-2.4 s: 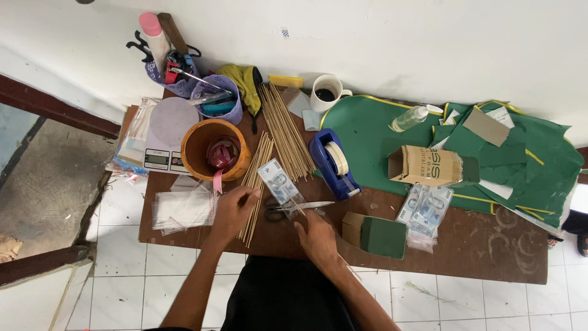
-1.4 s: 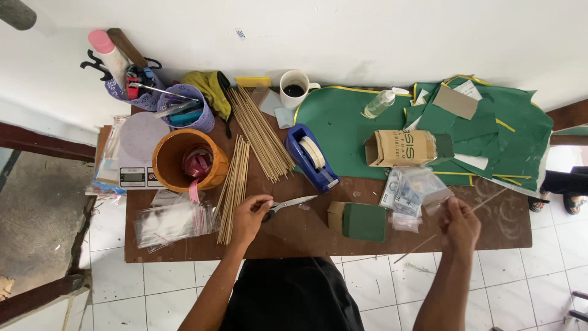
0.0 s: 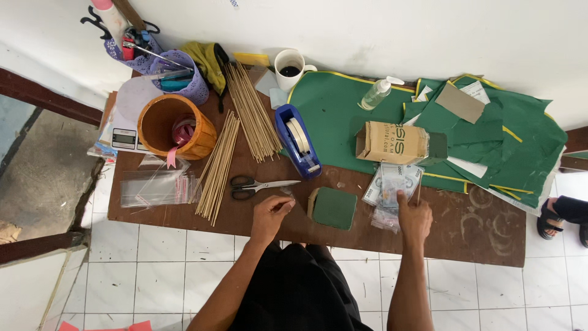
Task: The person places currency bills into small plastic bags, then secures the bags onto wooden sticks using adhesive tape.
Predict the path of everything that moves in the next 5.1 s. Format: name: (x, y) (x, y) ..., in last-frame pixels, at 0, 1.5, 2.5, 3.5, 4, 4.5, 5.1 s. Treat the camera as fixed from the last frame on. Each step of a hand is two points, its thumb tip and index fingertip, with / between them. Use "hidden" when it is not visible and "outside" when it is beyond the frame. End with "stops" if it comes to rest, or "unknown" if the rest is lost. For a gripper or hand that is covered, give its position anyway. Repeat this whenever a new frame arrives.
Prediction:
banknote in a clear plastic sleeve: (397, 186) (361, 102) (330, 108) (330, 108) (330, 108) hidden hidden
stack of bagged banknotes: (390, 193) (353, 117) (327, 117) stops
banknote in a clear plastic sleeve: hidden (378, 216) (388, 211) (388, 209) (393, 200) (342, 109) (333, 114)
thin wooden stick: (419, 200) (382, 120) (402, 227) (407, 217) (415, 204) (391, 197) (339, 182)
brown cardboard box: (397, 144) (407, 123) (398, 124) stops
left hand: (291, 202)/(291, 198) (275, 214)/(275, 208) (274, 198)/(278, 192) (264, 169)/(267, 158) (252, 187)/(254, 177) (201, 201)/(199, 195) (167, 193)/(152, 189)
right hand: (397, 193)/(412, 203) (347, 129)/(359, 124) (383, 220)/(401, 225) (382, 215)/(395, 220) (387, 203)/(404, 204) (336, 113)/(357, 106) (319, 190)/(321, 174)

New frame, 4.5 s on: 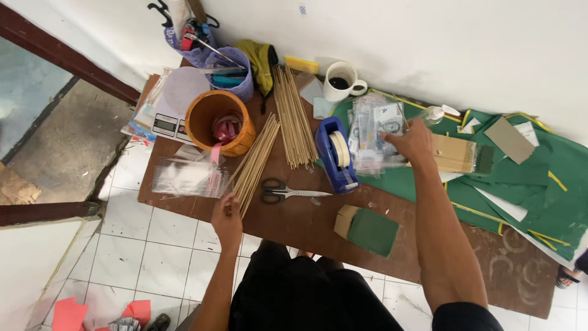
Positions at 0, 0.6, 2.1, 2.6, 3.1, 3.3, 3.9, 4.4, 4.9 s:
banknote in a clear plastic sleeve: (389, 131) (376, 133) stops
thin wooden stick: (435, 234) (403, 218) (302, 246) (294, 245) (300, 238) (302, 240) (304, 235) (302, 246) (299, 245)
small clear plastic bag: hidden (191, 183) (255, 212) (264, 197) (275, 185) (275, 188) (275, 187) (272, 194) (275, 196)
left hand: (233, 200)/(232, 193) (198, 185)/(185, 179) (238, 214)/(240, 209) (247, 217)/(248, 203) (262, 208)/(260, 198) (265, 208)/(263, 200) (258, 200)/(262, 194) (265, 208)/(269, 203) (263, 206)/(272, 205)
right hand: (384, 135)/(406, 131) (381, 223)/(378, 203) (270, 230)/(270, 215) (269, 226)/(266, 219) (274, 215)/(273, 216) (275, 217)/(275, 217) (278, 214)/(280, 218) (283, 228)/(283, 224) (280, 229)/(282, 228)

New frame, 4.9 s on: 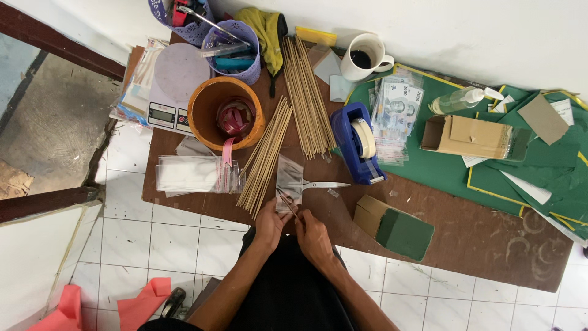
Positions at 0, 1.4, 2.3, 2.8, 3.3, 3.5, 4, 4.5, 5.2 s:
thin wooden stick: (317, 237) (325, 241) (327, 231) (332, 230) (326, 235) (321, 235) (315, 238) (312, 239) (308, 228)
small clear plastic bag: (288, 187) (291, 180) (301, 203) (302, 195) (299, 195) (299, 192) (292, 196) (289, 188) (288, 186)
left hand: (277, 198)/(285, 194) (280, 200)/(281, 199) (288, 205)/(295, 198) (293, 196)/(299, 186) (290, 191)/(297, 185) (294, 194)/(301, 186) (288, 192)/(292, 190) (286, 184)/(289, 182) (291, 182)/(293, 183)
right hand: (296, 222)/(298, 220) (299, 218)/(302, 216) (314, 204)/(309, 204) (316, 208)/(319, 191) (316, 206)/(311, 194) (312, 206)/(314, 192) (302, 210)/(307, 197) (389, 169)/(388, 165) (304, 214)/(302, 209)

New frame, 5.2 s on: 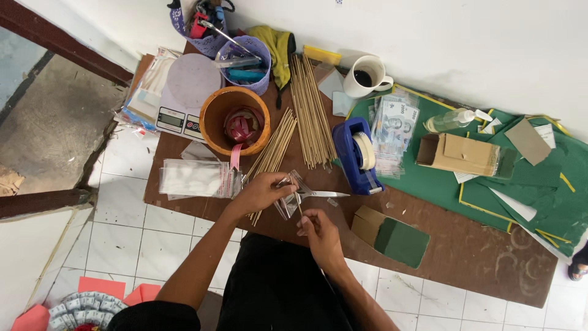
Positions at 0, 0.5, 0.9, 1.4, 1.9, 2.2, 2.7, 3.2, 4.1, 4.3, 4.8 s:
thin wooden stick: (308, 234) (309, 235) (312, 239) (323, 231) (328, 229) (331, 229) (334, 229) (345, 216) (343, 213) (346, 219) (343, 219)
small clear plastic bag: (290, 193) (292, 192) (290, 194) (298, 187) (303, 187) (305, 186) (308, 184) (328, 185) (329, 188) (329, 193) (315, 189)
piece of clear tape: hidden hidden hidden (373, 182) (376, 191) (377, 194) (391, 178) (329, 175) (327, 176) (325, 180) hidden
left hand: (293, 188)/(295, 190) (295, 188)/(299, 184) (296, 187)/(299, 189) (301, 179)/(304, 179) (306, 177)/(309, 178) (309, 177)/(312, 177) (314, 178)/(317, 176) (330, 179)/(332, 175) (328, 185)/(331, 181) (328, 188)/(331, 184) (315, 186)/(318, 183)
right hand: (304, 220)/(302, 216) (306, 216)/(305, 214) (394, 198)/(392, 194) (377, 187)/(376, 183) (379, 197)/(379, 196) (379, 203)/(381, 198) (394, 193)/(399, 184) (332, 178)/(342, 169) (329, 178)/(341, 172) (329, 179)/(345, 177) (332, 208)/(342, 199)

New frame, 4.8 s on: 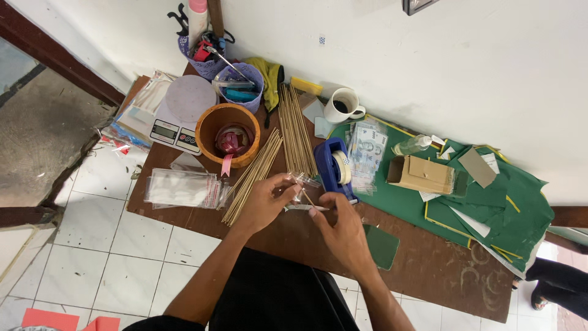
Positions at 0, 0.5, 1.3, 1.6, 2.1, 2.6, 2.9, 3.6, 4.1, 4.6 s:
thin wooden stick: (323, 219) (317, 220) (347, 225) (347, 229) (374, 219) (375, 229) (380, 234) (355, 235) (369, 237) (369, 236)
small clear plastic bag: (299, 191) (291, 191) (312, 220) (321, 201) (321, 201) (321, 230) (338, 199) (317, 187) (319, 198) (321, 188)
left hand: (299, 188)/(301, 186) (290, 184)/(286, 197) (298, 224)/(304, 185) (307, 206)/(308, 175) (296, 214)/(301, 179) (304, 235)/(315, 231) (327, 207)/(312, 209) (304, 193)/(298, 195) (304, 195)/(296, 194) (310, 184)/(308, 176)
right hand: (313, 208)/(322, 202) (310, 212)/(308, 215) (343, 225)/(342, 224) (341, 225)/(339, 222) (372, 220)/(371, 217) (364, 220)/(363, 215) (354, 222)/(356, 216) (343, 224)/(343, 219) (348, 227)/(348, 220) (348, 225)/(348, 218)

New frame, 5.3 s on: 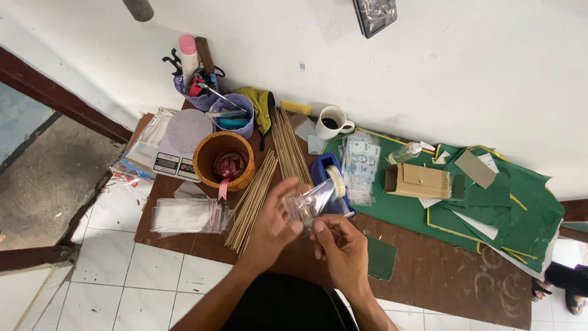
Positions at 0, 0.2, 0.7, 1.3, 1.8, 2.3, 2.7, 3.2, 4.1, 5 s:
thin wooden stick: (329, 237) (320, 230) (306, 227) (273, 242) (283, 235) (287, 233) (292, 234) (299, 228) (301, 230) (290, 233)
small clear plastic bag: (311, 200) (310, 196) (293, 188) (291, 196) (298, 207) (301, 206) (307, 213) (309, 212) (316, 213) (314, 219)
left hand: (302, 224)/(300, 183) (313, 227)/(316, 209) (295, 206)/(298, 200) (298, 224)/(296, 204) (298, 227)/(308, 227) (301, 226)/(298, 237) (311, 230)/(319, 206) (299, 229)/(301, 205) (309, 230)/(314, 202) (301, 230)/(301, 212)
right hand: (318, 224)/(313, 226) (316, 215)/(312, 216) (309, 207)/(311, 197) (314, 208)/(313, 202) (315, 209)/(313, 201) (313, 219)/(305, 210) (310, 226)/(304, 216) (316, 224)/(310, 219) (319, 221)/(314, 218) (332, 228)/(328, 215)

